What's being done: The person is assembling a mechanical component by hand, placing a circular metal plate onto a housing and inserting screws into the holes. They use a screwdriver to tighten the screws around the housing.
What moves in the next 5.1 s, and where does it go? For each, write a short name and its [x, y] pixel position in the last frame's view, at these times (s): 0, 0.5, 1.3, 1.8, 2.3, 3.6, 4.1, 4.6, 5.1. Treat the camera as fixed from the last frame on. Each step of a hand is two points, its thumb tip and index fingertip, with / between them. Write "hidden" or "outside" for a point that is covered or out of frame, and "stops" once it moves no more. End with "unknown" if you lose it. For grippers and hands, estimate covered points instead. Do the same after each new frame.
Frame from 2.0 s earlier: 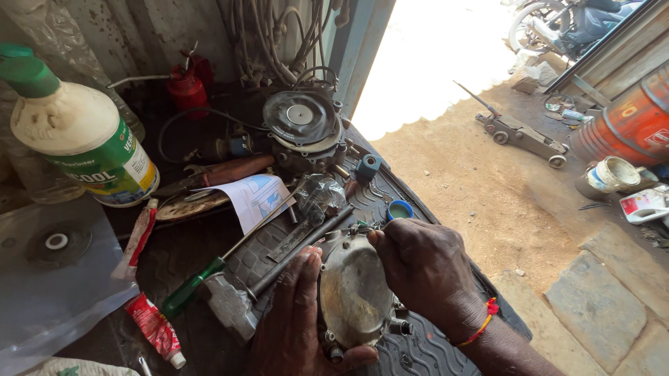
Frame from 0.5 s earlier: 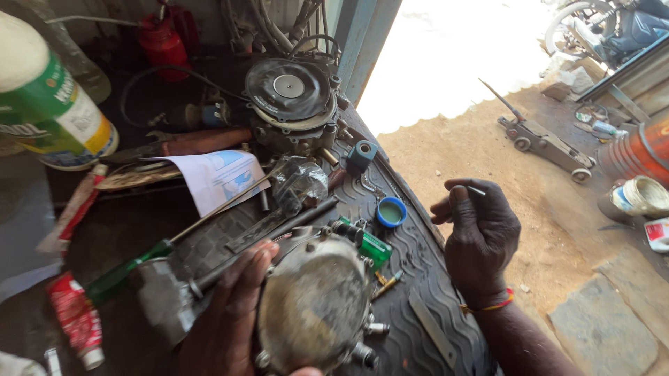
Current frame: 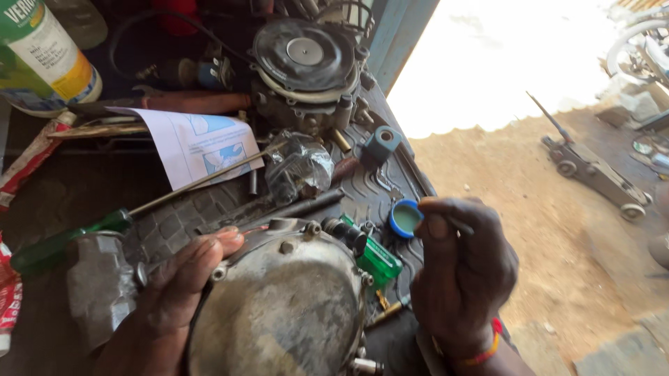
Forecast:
round metal housing with cover plate: [280, 311] [286, 347] [277, 309] [288, 364] outside [286, 367] [292, 364] outside [280, 361]
metal Allen key: [458, 223] [449, 306] [363, 271] [366, 283] [299, 361] [334, 301] [342, 260] [316, 313] outside
left hand: [225, 345]/[215, 247] outside/[219, 272] [213, 274]/[226, 232] [235, 333]/[253, 271] [199, 326]/[240, 287] [196, 313]/[242, 280] [201, 312]/[225, 290] [190, 319]/[226, 296] [190, 294]/[231, 279]
right hand: [440, 218]/[434, 208] [421, 288]/[422, 278] [382, 279]/[360, 261] [386, 300]/[355, 262] [317, 359]/[291, 322] [345, 305]/[333, 277] [361, 262]/[365, 238] [324, 322]/[324, 290] outside

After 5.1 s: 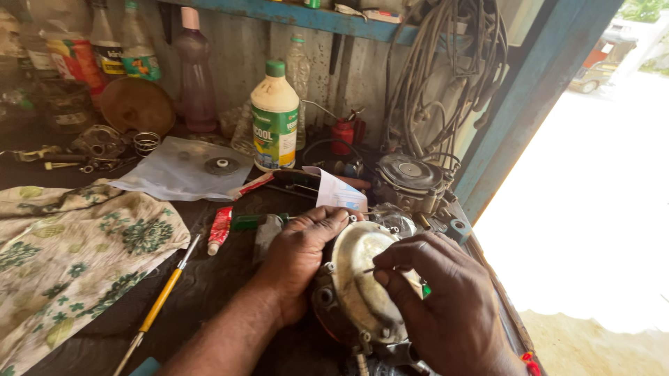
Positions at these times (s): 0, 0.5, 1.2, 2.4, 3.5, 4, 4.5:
round metal housing with cover plate: [368, 282] [362, 286] [353, 294] [362, 269] [356, 262] [358, 274] [347, 280]
metal Allen key: [372, 270] [328, 262] hidden [329, 277] hidden [365, 317] [365, 317]
left hand: [342, 214]/[359, 219] [346, 213]/[359, 218] [353, 219]/[360, 218] [338, 221]/[331, 217] [338, 213]/[325, 221] [339, 207]/[333, 215] [317, 193]/[315, 215]
right hand: [380, 273]/[385, 264] [349, 266]/[350, 256] [355, 282]/[342, 261] [354, 278]/[360, 269] [344, 289]/[364, 294] [370, 258]/[383, 247] [406, 227]/[399, 223]

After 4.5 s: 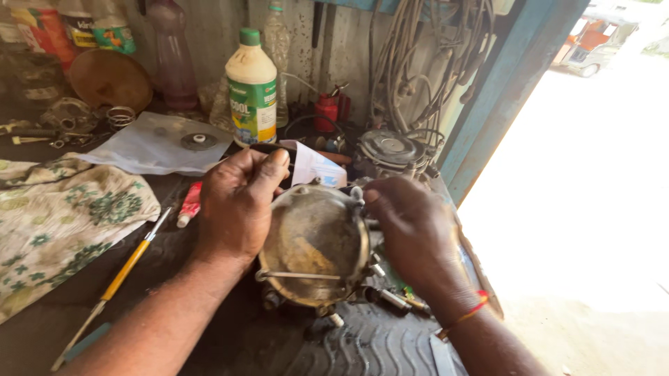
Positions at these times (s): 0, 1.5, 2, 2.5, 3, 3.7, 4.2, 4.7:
metal Allen key: [305, 276] [305, 276] [305, 276] [305, 276] [281, 294] hidden hidden [313, 275]
left hand: [281, 158]/[281, 181] [263, 147]/[271, 170] [275, 156]/[276, 183] [276, 157]/[277, 186] [277, 158]/[279, 182] [283, 160]/[289, 182] [302, 187]/[321, 184] [290, 180]/[296, 182]
right hand: [370, 192]/[366, 189] [398, 180]/[379, 181] [400, 179]/[385, 177] [369, 189]/[362, 184] [279, 307]/[275, 290] [288, 311]/[281, 302] [284, 311]/[292, 305] [325, 279]/[319, 268]

